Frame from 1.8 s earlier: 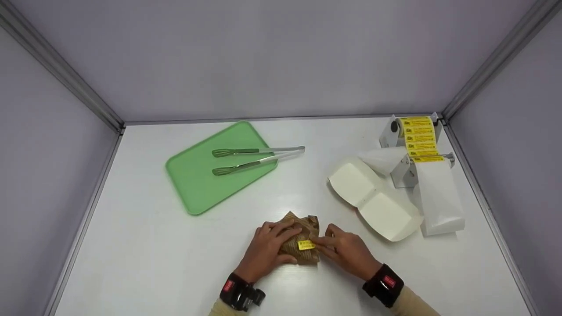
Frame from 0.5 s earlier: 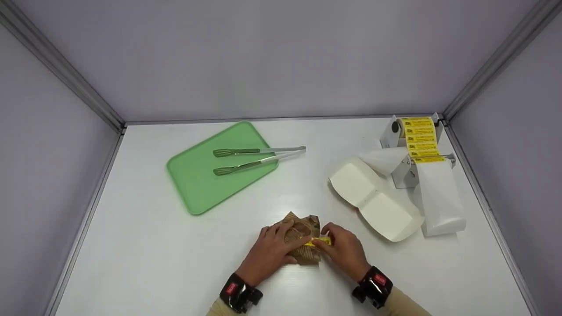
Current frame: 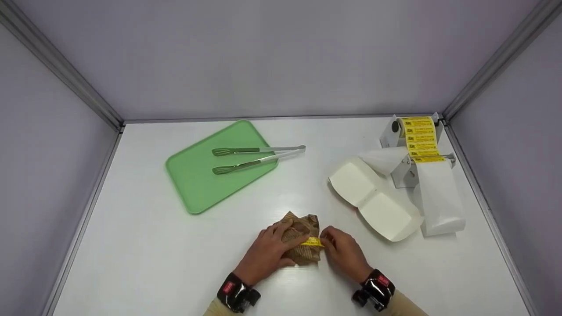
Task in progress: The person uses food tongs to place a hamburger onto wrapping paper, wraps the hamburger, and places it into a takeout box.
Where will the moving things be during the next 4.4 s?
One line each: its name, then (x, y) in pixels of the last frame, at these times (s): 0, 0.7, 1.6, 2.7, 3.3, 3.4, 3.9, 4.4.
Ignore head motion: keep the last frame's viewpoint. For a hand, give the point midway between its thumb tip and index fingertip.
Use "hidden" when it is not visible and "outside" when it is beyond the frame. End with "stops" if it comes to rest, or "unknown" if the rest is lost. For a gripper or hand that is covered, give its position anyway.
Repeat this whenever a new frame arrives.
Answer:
hamburger wrapped in brown paper: (299, 239) (297, 238) (297, 238) (297, 238) (296, 238) (296, 238) (293, 239) (287, 246)
yellow sticker label: (313, 241) (308, 240) (306, 240) (306, 239) (306, 239) (306, 239) (302, 241) (297, 246)
red and white clamshell takeout box: (374, 199) (374, 199) (374, 199) (374, 198) (357, 203) (351, 203) (342, 206) (344, 204)
left hand: (303, 248) (302, 246) (302, 246) (302, 246) (301, 246) (301, 247) (298, 247) (287, 250)
right hand: (321, 238) (316, 238) (314, 239) (369, 223) (343, 226) (336, 225) (319, 226) (295, 245)

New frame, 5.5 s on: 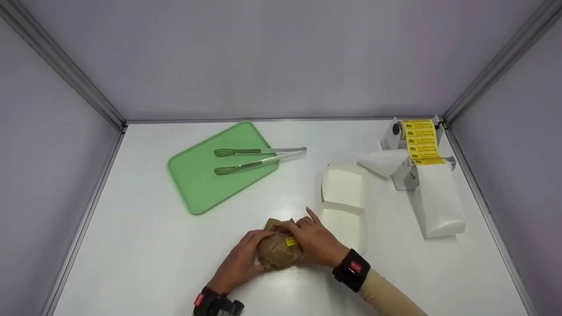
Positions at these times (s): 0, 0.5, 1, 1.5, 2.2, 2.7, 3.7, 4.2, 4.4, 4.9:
hamburger wrapped in brown paper: (280, 247) (286, 241) (319, 240) (343, 230) (349, 230) (342, 231) (323, 235) stops
yellow sticker label: (292, 241) (299, 240) (335, 242) (358, 230) (363, 228) (355, 229) (337, 235) (338, 234) (338, 233) (338, 227)
red and white clamshell takeout box: (344, 208) (344, 208) (344, 208) (344, 208) (344, 208) (345, 205) (326, 210) stops
left hand: (275, 247) (276, 243) (306, 241) (331, 230) (339, 228) (335, 229) (313, 235) (314, 236) (314, 235) (314, 231)
right hand: (285, 241) (290, 241) (327, 240) (350, 231) (356, 230) (348, 232) (341, 243) (344, 244) (346, 242) (348, 234)

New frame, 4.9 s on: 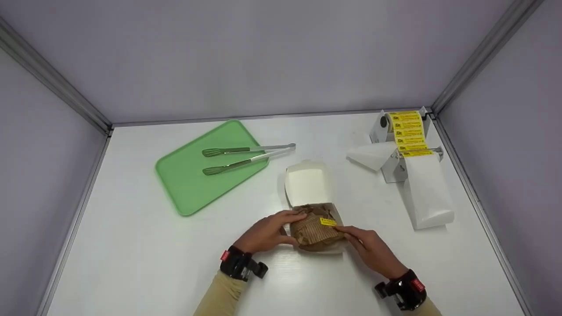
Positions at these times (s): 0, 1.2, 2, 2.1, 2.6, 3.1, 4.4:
hamburger wrapped in brown paper: (314, 228) (312, 230) (313, 229) (313, 229) (311, 230) (308, 229) (306, 239)
yellow sticker label: (328, 222) (324, 229) (327, 228) (327, 228) (322, 230) (321, 231) hidden
red and white clamshell takeout box: (312, 205) (311, 206) (311, 205) (311, 206) (309, 206) (309, 205) (311, 222)
left hand: (304, 227) (302, 230) (302, 228) (302, 229) (288, 205) (291, 187) (294, 202)
right hand: (338, 229) (328, 234) (330, 236) (328, 235) (318, 231) stops

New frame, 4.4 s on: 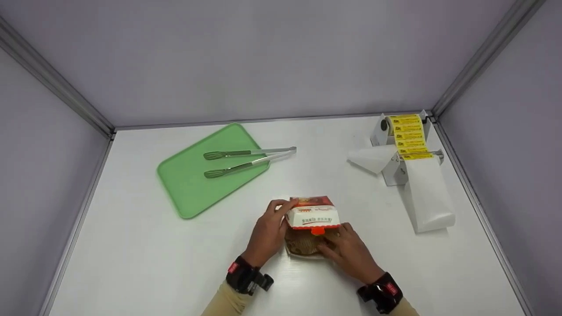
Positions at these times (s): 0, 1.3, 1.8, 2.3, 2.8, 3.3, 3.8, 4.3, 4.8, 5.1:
red and white clamshell takeout box: (312, 225) (311, 229) (308, 225) (306, 216) (311, 212) (309, 207) (310, 208) (308, 209) (307, 213) (306, 217)
left hand: (295, 205) (298, 236) (299, 224) (295, 216) (296, 207) (292, 200) (291, 202) (300, 214) stops
right hand: (317, 235) (328, 234) (322, 228) (317, 216) (322, 204) (322, 201) (321, 201) (319, 201) (318, 205) (313, 212)

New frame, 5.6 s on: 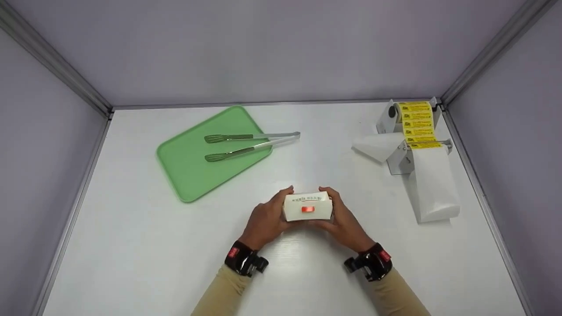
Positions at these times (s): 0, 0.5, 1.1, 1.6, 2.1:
red and white clamshell takeout box: (308, 206) (304, 206) (304, 205) (302, 213) (299, 215)
left hand: (298, 203) (296, 205) (296, 215) (292, 224) (291, 224)
right hand: (316, 203) (314, 200) (316, 211) (316, 214) (314, 217)

